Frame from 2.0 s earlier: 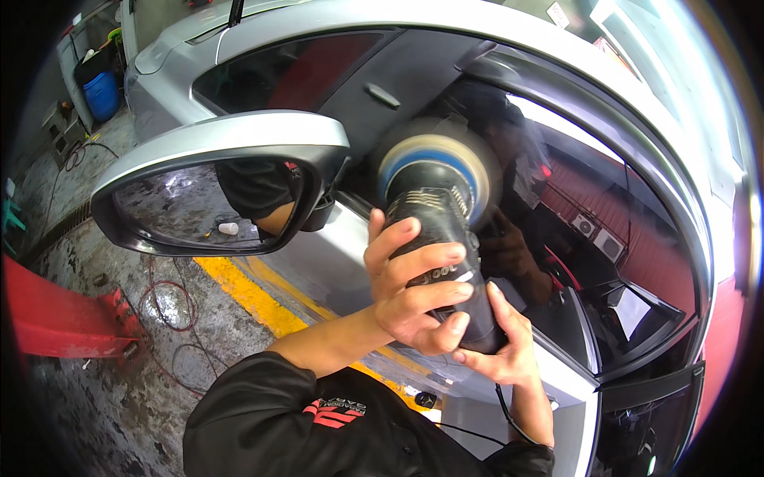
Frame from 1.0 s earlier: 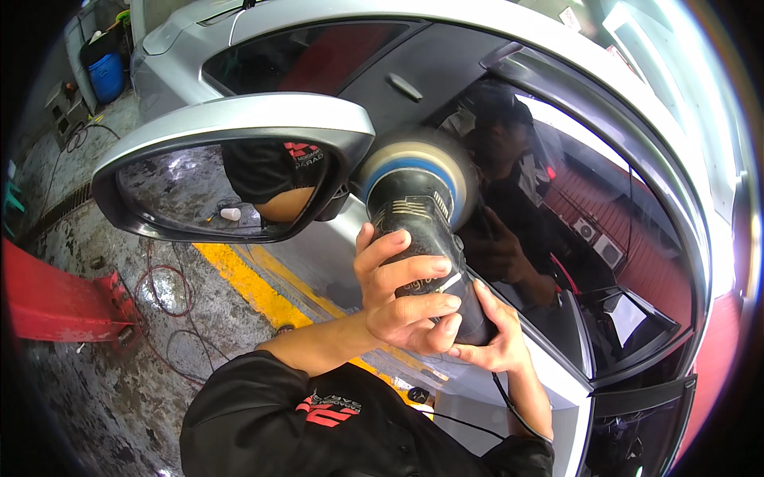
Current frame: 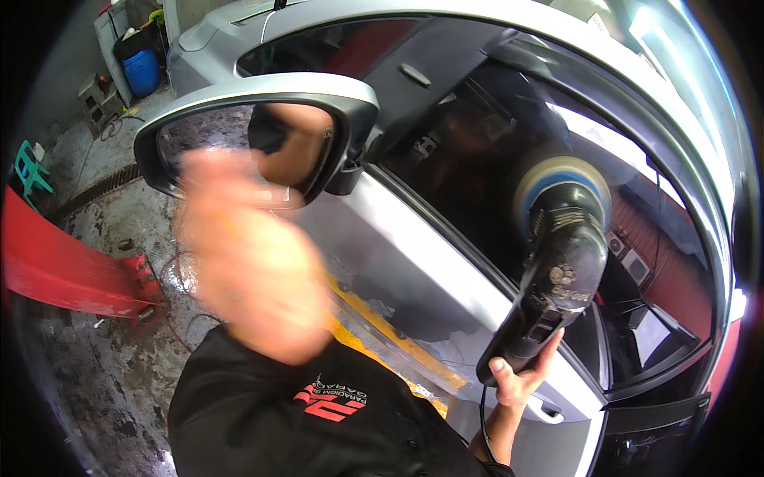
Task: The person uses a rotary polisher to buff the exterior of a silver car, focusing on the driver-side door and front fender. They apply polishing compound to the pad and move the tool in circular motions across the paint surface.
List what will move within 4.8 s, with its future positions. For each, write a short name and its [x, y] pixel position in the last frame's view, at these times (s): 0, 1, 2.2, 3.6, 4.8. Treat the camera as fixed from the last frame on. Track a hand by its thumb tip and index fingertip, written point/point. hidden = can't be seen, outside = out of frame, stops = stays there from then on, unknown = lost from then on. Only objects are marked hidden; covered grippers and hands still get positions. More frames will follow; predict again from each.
black rotary polisher with blue pad: [555, 268] [574, 303] [685, 149] [665, 148] outside
silver car side mirror: [257, 137] [313, 212] [330, 227] stops
left hand: [241, 285]/[239, 206] [299, 418]/[188, 289] unknown
right hand: [490, 364]/[554, 319] [519, 383]/[568, 334] [693, 207]/[691, 141] [632, 283]/[687, 169] outside

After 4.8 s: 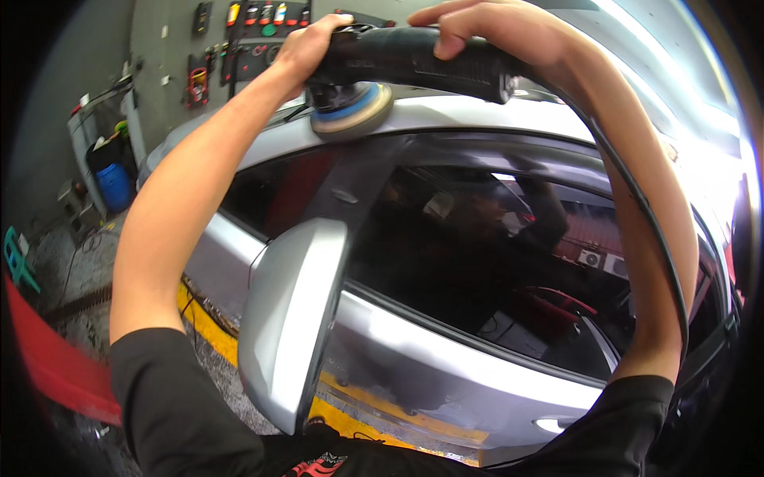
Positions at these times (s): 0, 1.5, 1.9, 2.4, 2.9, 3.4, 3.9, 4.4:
black rotary polisher with blue pad: [394, 66] [713, 180] [709, 201] [618, 148] [557, 133] [661, 181] [714, 238] [725, 263]
left hand: [353, 16]/[355, 40] [723, 139]/[711, 131] [711, 137]/[702, 122] [603, 63]/[587, 46] [508, 39]/[503, 25] [644, 73]/[638, 64] [725, 169]/[723, 166] [735, 203]/[735, 197]

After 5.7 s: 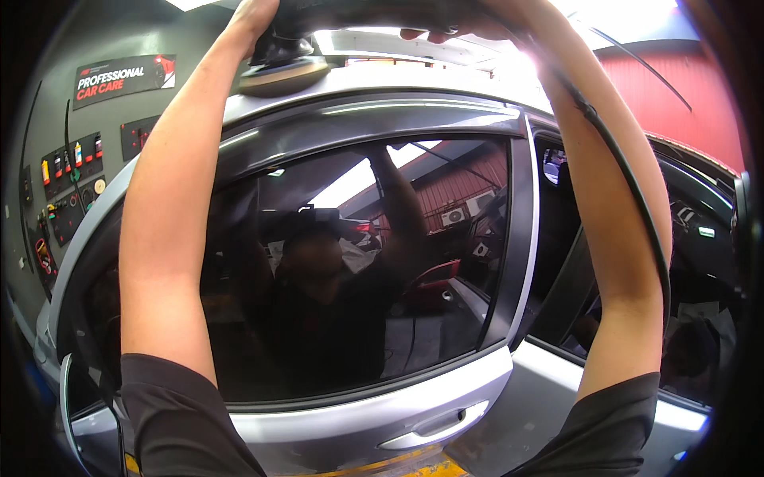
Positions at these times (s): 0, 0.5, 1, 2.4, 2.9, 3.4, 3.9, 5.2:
black rotary polisher with blue pad: [334, 21] [479, 30] [564, 91] [217, 128] [490, 128] [574, 202] [579, 229] [588, 206]
left hand: outside/[306, 5] outside [528, 34]/[514, 27] [156, 69]/[179, 49] [446, 24]/[440, 36] [586, 149]/[574, 123] [605, 210]/[599, 188] [610, 180]/[602, 165]
right hand: outside [552, 50]/[532, 19] [603, 115]/[587, 100] [257, 225]/[272, 115] [519, 197]/[528, 127] [569, 285]/[596, 224] [571, 322]/[595, 272] [586, 294]/[607, 246]

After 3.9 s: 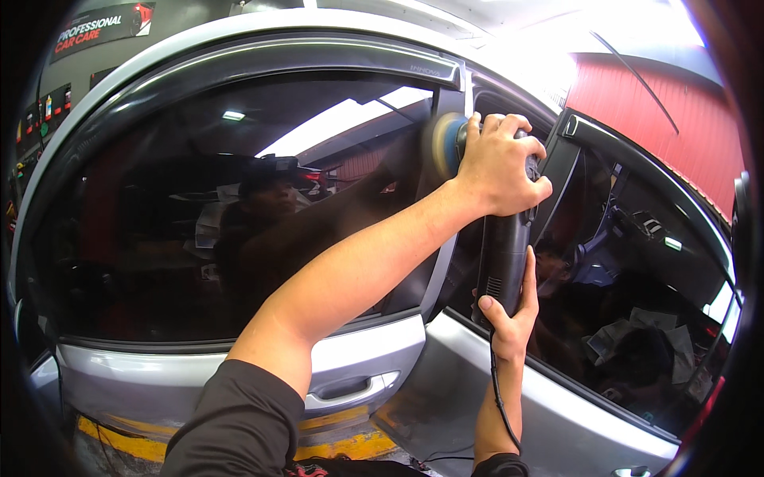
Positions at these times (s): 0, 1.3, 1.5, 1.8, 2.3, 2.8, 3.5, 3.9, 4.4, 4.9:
black rotary polisher with blue pad: [504, 197] [519, 173] [517, 183] [515, 190] [482, 227] [451, 282] [382, 395] [245, 413] [331, 406] [324, 405]
left hand: [539, 180]/[535, 156] [549, 149]/[544, 133] [547, 172]/[544, 144] [541, 188]/[545, 144] [508, 229]/[532, 174] [463, 374]/[428, 319] [364, 465]/[354, 417] [278, 476]/[278, 449] [351, 458]/[307, 414] [351, 444]/[287, 411]
right hand: [484, 299]/[523, 249] [504, 271]/[540, 222] [503, 282]/[538, 231] [500, 284]/[536, 233] [459, 320]/[510, 268] [415, 398]/[472, 357] [316, 471]/[348, 446] outside/[288, 444] outside/[355, 437] [324, 468]/[354, 426]

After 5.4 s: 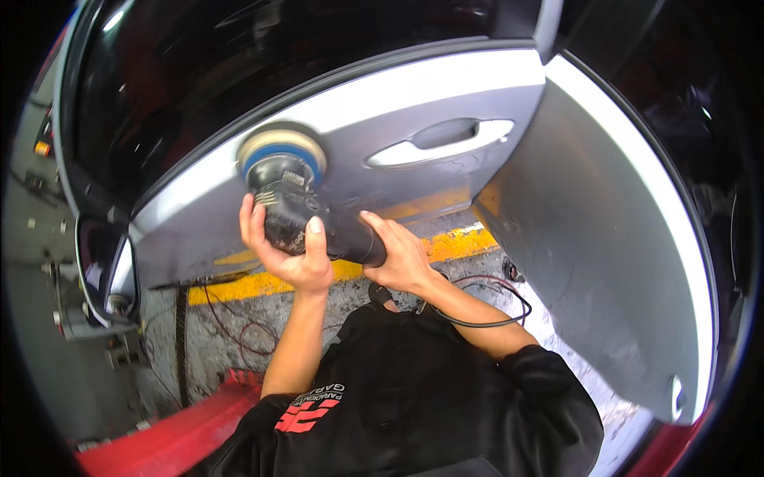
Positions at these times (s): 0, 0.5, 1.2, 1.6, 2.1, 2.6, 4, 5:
black rotary polisher with blue pad: [298, 209] [393, 157] [492, 138] [497, 153] [495, 195] [528, 193] [451, 196] [449, 175]
left hand: [318, 221]/[259, 202] [435, 191]/[408, 142] [541, 178]/[558, 141] [545, 186]/[562, 162] [536, 215]/[547, 188] [561, 205]/[562, 168] [472, 248]/[481, 227] [470, 237]/[490, 230]
right hand: [371, 264]/[365, 212] [423, 247]/[435, 194] [484, 233]/[501, 185] [484, 248]/[496, 200] [494, 288]/[503, 238] [520, 311]/[533, 262] [434, 263]/[446, 224] [410, 226]/[426, 196]

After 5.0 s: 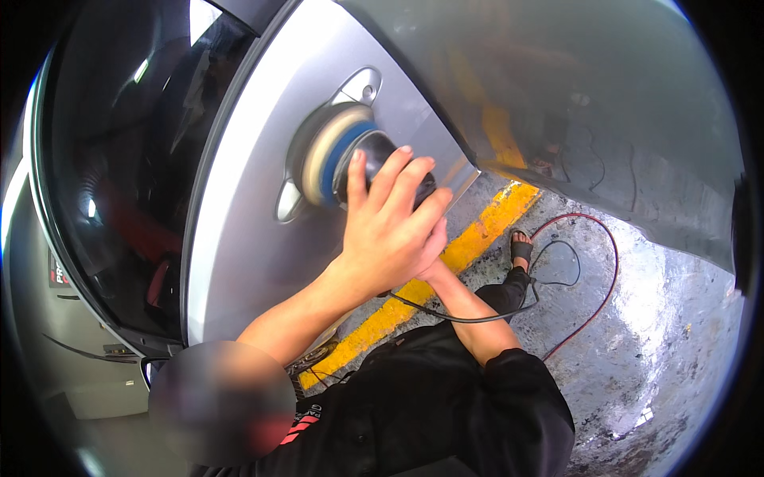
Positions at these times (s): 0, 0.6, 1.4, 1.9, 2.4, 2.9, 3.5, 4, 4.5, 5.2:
black rotary polisher with blue pad: [372, 171] [399, 141] [298, 250] [350, 226] [414, 155] [429, 143] [354, 218] [406, 153] [341, 235] [283, 257]
left hand: [433, 220]/[443, 199] [451, 190]/[452, 172] [339, 294]/[343, 291] [386, 268]/[383, 259] [463, 158]/[454, 140] [487, 142]/[471, 125] [375, 251]/[351, 237] [450, 156]/[419, 122] [351, 280]/[311, 245] [289, 289]/[256, 270]
right hand: [381, 242]/[383, 201] [408, 219]/[373, 187] [320, 299]/[313, 264] [362, 298]/[365, 240] [443, 250]/[447, 183] [470, 246]/[470, 181] [414, 297]/[414, 224] [459, 240]/[457, 175] [397, 293]/[398, 237] [355, 305]/[334, 242]

